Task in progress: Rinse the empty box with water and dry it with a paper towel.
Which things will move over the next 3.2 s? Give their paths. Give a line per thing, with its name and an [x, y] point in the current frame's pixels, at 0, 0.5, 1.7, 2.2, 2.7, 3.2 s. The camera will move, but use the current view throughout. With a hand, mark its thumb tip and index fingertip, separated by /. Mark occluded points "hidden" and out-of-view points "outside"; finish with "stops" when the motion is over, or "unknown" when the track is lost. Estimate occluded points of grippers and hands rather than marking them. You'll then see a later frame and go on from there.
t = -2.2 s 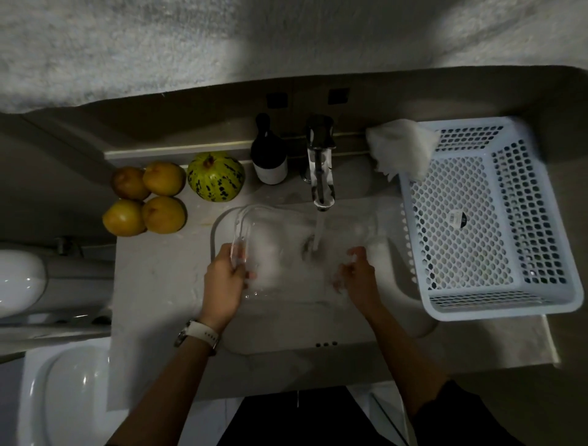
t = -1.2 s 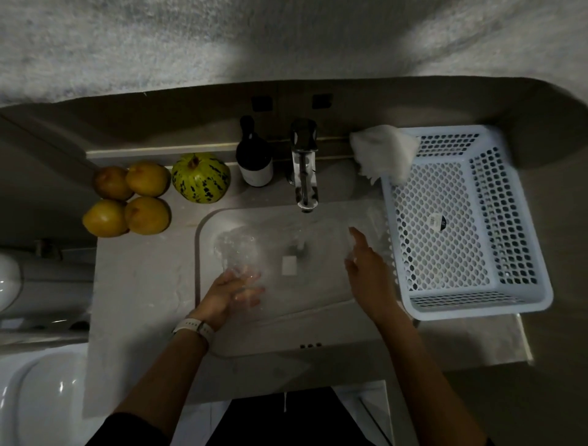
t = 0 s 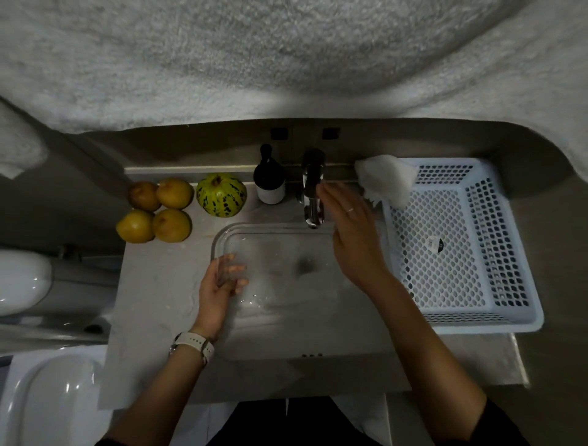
clear plastic box: [299, 271] [289, 283] [285, 288] [288, 287] [290, 297] [292, 290]
left hand: [237, 276]/[236, 258] [227, 281]/[228, 262] [218, 287]/[216, 247] [221, 293]/[219, 249] [229, 298]/[224, 262] [218, 292]/[222, 259]
right hand: [346, 230]/[326, 187] [336, 290]/[336, 274] [358, 294]/[357, 265] [362, 287]/[361, 261] [361, 289]/[355, 267] [359, 277]/[351, 261]

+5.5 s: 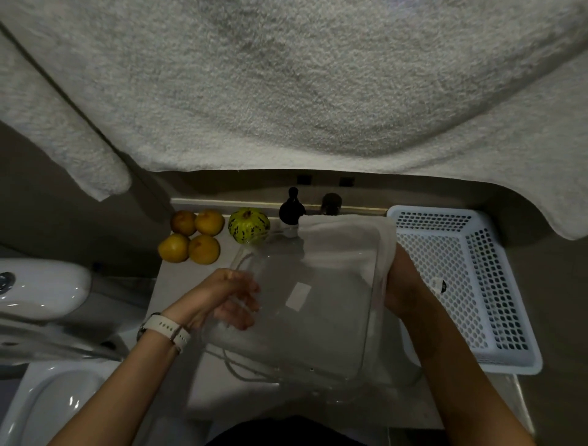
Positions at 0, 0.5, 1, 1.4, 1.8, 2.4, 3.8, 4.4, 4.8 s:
clear plastic box: [301, 305] [328, 317] [331, 275] [329, 246] [303, 240] [308, 263] [298, 250] [307, 234] [305, 235]
white paper towel: hidden hidden [283, 269] [280, 298] [308, 308] [377, 266] [404, 246] [267, 288] [296, 282]
left hand: [254, 288]/[257, 295] [276, 285]/[278, 287] [275, 256]/[257, 224] [263, 246]/[257, 223] [243, 233]/[231, 209] [247, 255]/[237, 229] [239, 239]/[241, 236] [241, 227]/[250, 228] [240, 231]/[244, 227]

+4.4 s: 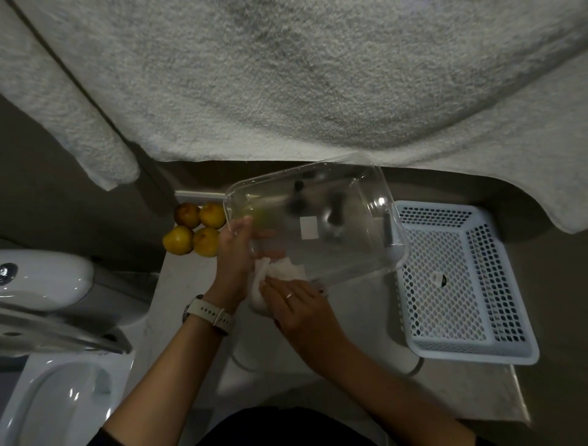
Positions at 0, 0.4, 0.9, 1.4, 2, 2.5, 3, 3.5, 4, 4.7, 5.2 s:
clear plastic box: [314, 225] [312, 226] [293, 233] [271, 222] [271, 230] [279, 234] [285, 262] [296, 268] [310, 249] [292, 245] [300, 247]
white paper towel: [274, 279] [303, 272] [354, 261] [314, 269] [301, 293] [310, 298] [317, 316] [344, 303] [332, 302] [292, 308] [298, 317]
left hand: [250, 218]/[257, 219] [248, 222]/[251, 218] [236, 213]/[243, 214] [288, 269]/[288, 261] [251, 268]/[265, 268] [255, 267]/[266, 267] [259, 293]/[272, 296] [256, 281]/[283, 300] [275, 303]/[264, 273] [239, 282]/[249, 274] [248, 286]/[264, 292]
right hand: [277, 305]/[266, 284] [308, 293]/[297, 282] [357, 280]/[351, 262] [313, 285]/[314, 268] [307, 309]/[301, 294] [323, 311]/[311, 299] [334, 329]/[321, 321] [365, 313]/[354, 301] [350, 316]/[340, 303] [305, 327]/[299, 312] [322, 321]/[311, 312]

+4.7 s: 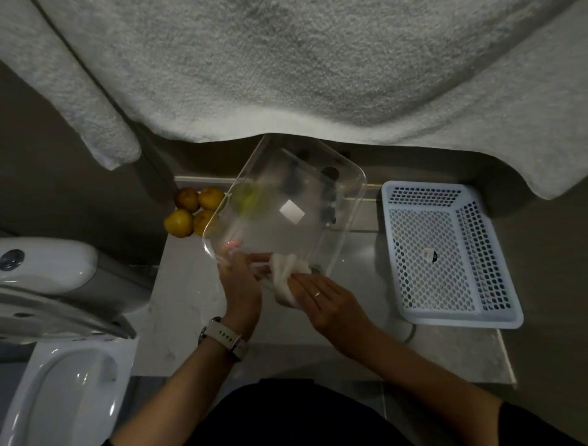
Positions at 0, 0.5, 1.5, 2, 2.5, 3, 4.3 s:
clear plastic box: [287, 216] [295, 219] [282, 257] [282, 250] [270, 232] [272, 242] [293, 258]
white paper towel: [288, 274] [294, 283] [335, 239] [286, 212] [248, 267] [323, 255] [327, 149]
left hand: [237, 251]/[247, 244] [247, 256]/[262, 262] [220, 250]/[225, 224] [220, 231]/[226, 224] [202, 218]/[214, 212] [208, 216]/[214, 208] [228, 223]/[244, 212]
right hand: [300, 291]/[294, 277] [317, 286]/[306, 278] [350, 243]/[335, 227] [274, 229]/[281, 199] [250, 296]/[230, 276] [320, 262]/[318, 247] [337, 154]/[323, 148]

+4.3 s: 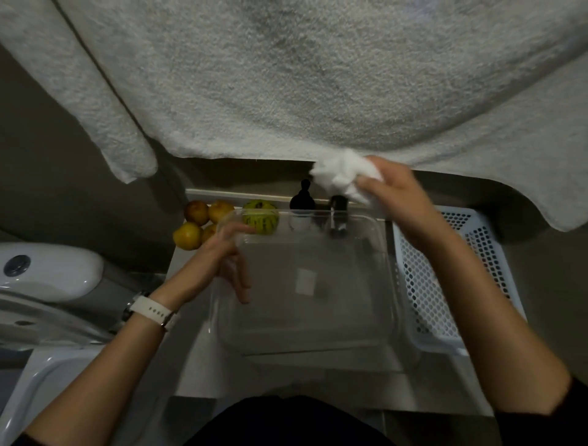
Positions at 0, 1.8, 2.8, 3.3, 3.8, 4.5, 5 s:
clear plastic box: [305, 280] [341, 268] [313, 269] [321, 312] [305, 301] [268, 284] [307, 269]
white paper towel: [345, 175] [282, 282] [367, 253] [270, 223] [297, 232] [414, 221] [404, 217]
left hand: [242, 243]/[257, 231] [255, 231]/[268, 206] [241, 237]/[256, 229] [273, 237]/[284, 238] [249, 240]/[262, 240] [200, 263]/[212, 254] [238, 264]/[245, 254]
right hand: [355, 180]/[341, 173] [290, 277]/[276, 279] [384, 249]/[364, 244] [273, 220]/[268, 205] [299, 238]/[295, 225] [433, 211]/[421, 205] [409, 206]/[406, 212]

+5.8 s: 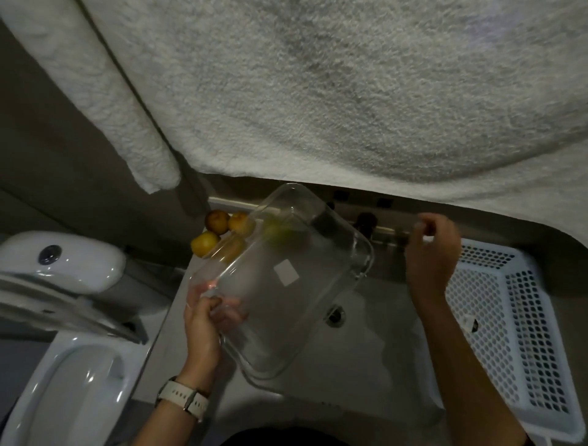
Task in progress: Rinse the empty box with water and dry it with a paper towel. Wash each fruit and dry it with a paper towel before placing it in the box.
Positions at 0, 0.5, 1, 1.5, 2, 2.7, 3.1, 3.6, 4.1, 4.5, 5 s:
clear plastic box: [280, 278] [201, 329] [200, 336] [202, 329] [203, 327] [201, 319] stops
round yellow fruit: [231, 248] [231, 248] [231, 248] [231, 248] [232, 250] [232, 242] [319, 287] [349, 295] [355, 296] hidden hidden
left hand: [217, 290]/[223, 283] [143, 371]/[141, 363] [145, 377]/[152, 375] [141, 365]/[118, 378] [235, 248]/[225, 241] [240, 251]/[219, 234] [329, 293]/[314, 273] [348, 290]/[353, 287] [353, 276]/[363, 286] [349, 280]/[363, 289] [345, 272]/[353, 285]
right hand: [421, 225]/[423, 219] [259, 283]/[250, 263] [251, 305]/[246, 284] [252, 304]/[249, 282] [256, 286]/[254, 270] [347, 250]/[340, 232] [357, 250]/[356, 234] [366, 244]/[360, 232] [368, 242]/[362, 228] [347, 280]/[348, 285] [343, 270]/[342, 271]

